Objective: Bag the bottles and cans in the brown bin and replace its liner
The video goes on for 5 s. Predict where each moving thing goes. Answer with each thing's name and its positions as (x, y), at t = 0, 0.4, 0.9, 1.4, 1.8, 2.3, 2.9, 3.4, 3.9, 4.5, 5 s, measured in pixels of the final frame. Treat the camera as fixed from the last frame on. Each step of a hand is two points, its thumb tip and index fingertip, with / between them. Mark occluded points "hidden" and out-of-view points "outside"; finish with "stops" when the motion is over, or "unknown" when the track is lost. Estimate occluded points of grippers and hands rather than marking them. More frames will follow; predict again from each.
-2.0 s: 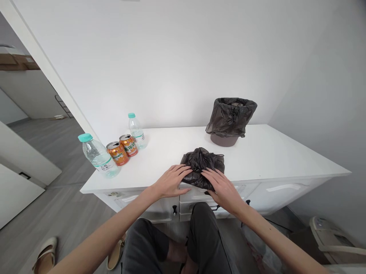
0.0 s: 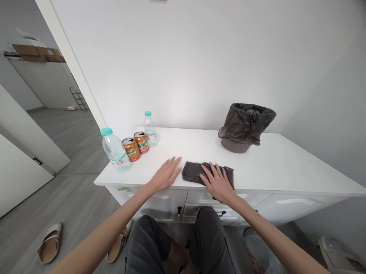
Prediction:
folded black trash bag: (207, 174) (227, 168) (258, 166) stops
brown plastic bin: (241, 132) (241, 132) (241, 132) (241, 132) (241, 132) (241, 132) (241, 132) (239, 131) (235, 132) (203, 136) (201, 132)
translucent black bin liner: (246, 123) (246, 123) (246, 123) (246, 123) (246, 123) (246, 123) (246, 123) (242, 123) (237, 125) (204, 132) (201, 131)
left hand: (181, 171)/(184, 160) (180, 171)/(180, 160) (180, 169)/(180, 159) (177, 168)/(179, 160) (176, 169)/(177, 160) (176, 168)/(177, 160) (176, 168)/(177, 159) stops
right hand: (201, 177)/(202, 166) (221, 171)/(219, 163) (255, 169)/(249, 159) (248, 165)/(254, 158) (233, 169)/(237, 157) (207, 173)/(208, 162) (209, 171)/(208, 160) (239, 120)/(242, 107) (238, 114)/(241, 115) (216, 125)/(213, 125) (220, 125)/(218, 119)

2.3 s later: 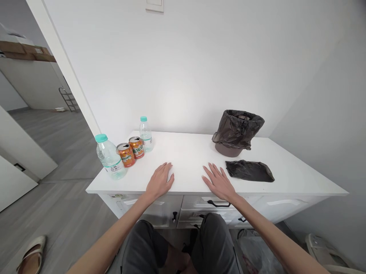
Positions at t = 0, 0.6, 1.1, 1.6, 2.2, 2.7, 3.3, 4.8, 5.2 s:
brown plastic bin: (234, 138) (234, 138) (233, 137) (229, 138) (199, 144) (197, 141) (194, 148) stops
translucent black bin liner: (238, 129) (238, 129) (235, 129) (231, 131) (200, 137) (198, 136) (200, 132) stops
clear bottle with teal cap: (146, 134) (146, 134) (146, 134) (146, 134) (146, 134) (146, 134) (147, 137) (196, 123) (193, 131)
left hand: (173, 174)/(173, 165) (172, 174)/(173, 165) (170, 174)/(172, 165) (170, 176)/(173, 168) (170, 174)/(173, 168) (170, 173)/(173, 166) (152, 122)/(147, 115) (198, 123)/(200, 120) (186, 117)/(186, 115)
right hand: (203, 178)/(204, 167) (205, 176)/(204, 166) (233, 127)/(235, 115) (231, 121)/(234, 121) (211, 133)/(208, 133) (215, 134)/(213, 128) (215, 163)/(214, 168) stops

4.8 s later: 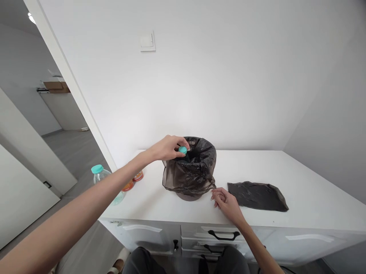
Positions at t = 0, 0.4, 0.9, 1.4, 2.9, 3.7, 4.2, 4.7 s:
clear bottle with teal cap: (184, 154) (182, 163) hidden hidden hidden hidden hidden hidden
clear bottle with teal cap: (105, 181) (105, 181) (102, 189) (181, 138) (200, 164) hidden hidden hidden
orange soda can: (138, 176) (138, 176) (138, 176) (138, 176) (138, 154) hidden hidden hidden
orange soda can: (128, 185) (128, 185) (128, 185) (128, 185) (128, 185) (128, 185) (121, 158) (190, 158)
left hand: (186, 155)/(189, 150) (173, 150)/(175, 145) (102, 179)/(102, 172) (176, 127)/(174, 119) (142, 159)/(139, 144) (143, 161)/(139, 148) (127, 161)/(116, 149) (193, 146)/(186, 131)

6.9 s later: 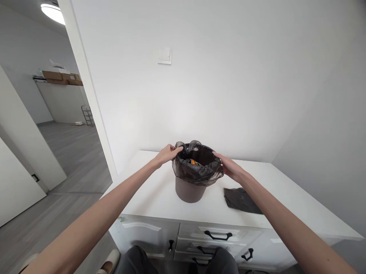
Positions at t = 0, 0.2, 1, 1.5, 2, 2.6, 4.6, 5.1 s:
translucent black bin liner: (197, 164) (196, 166) (198, 155) (197, 148) (199, 148) (193, 145) (177, 82) (177, 233)
left hand: (184, 146)/(177, 152) (181, 149)/(174, 156) (179, 130)/(179, 141) (173, 111)/(172, 125) (188, 114)/(185, 129) (156, 122)/(158, 124) unknown
right hand: (214, 152)/(209, 157) (209, 154)/(205, 157) (218, 136)/(222, 132) (223, 121)/(229, 119) (214, 120)/(219, 116) (222, 117)/(224, 114) outside outside

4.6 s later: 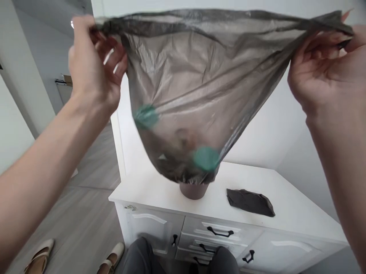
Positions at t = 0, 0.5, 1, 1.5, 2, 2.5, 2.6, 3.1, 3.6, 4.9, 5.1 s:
translucent black bin liner: (192, 91) (193, 205) (219, 252) outside (227, 272) outside outside (190, 269) (197, 264) (208, 273) outside
right hand: (330, 37)/(353, 11) (333, 151)/(361, 140) (340, 188)/(358, 180) (293, 219)/(287, 186) (303, 209)/(287, 230) (201, 240)/(197, 247) (190, 236)/(190, 253) (191, 230)/(182, 241) (247, 211)/(242, 232) (203, 226)/(200, 238) (205, 218)/(197, 231)

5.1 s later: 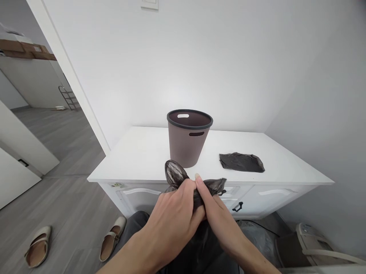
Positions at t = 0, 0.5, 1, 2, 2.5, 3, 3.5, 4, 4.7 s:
translucent black bin liner: (197, 244) (191, 235) (207, 231) (195, 231) (194, 251) (244, 212) (236, 128) (228, 134) (225, 136)
left hand: (198, 201)/(199, 203) (183, 197)/(167, 188) (187, 188)/(186, 186) (154, 173)/(160, 180) (207, 187)/(217, 208) (168, 160)/(178, 163) (155, 149)/(155, 157) stops
right hand: (192, 182)/(184, 198) (196, 180)/(193, 203) (214, 193)/(197, 186) (252, 224)/(240, 226) (209, 241)/(195, 234) (251, 192)/(243, 194) (244, 123)/(244, 121) (220, 133)/(222, 130) (224, 161)/(234, 155)

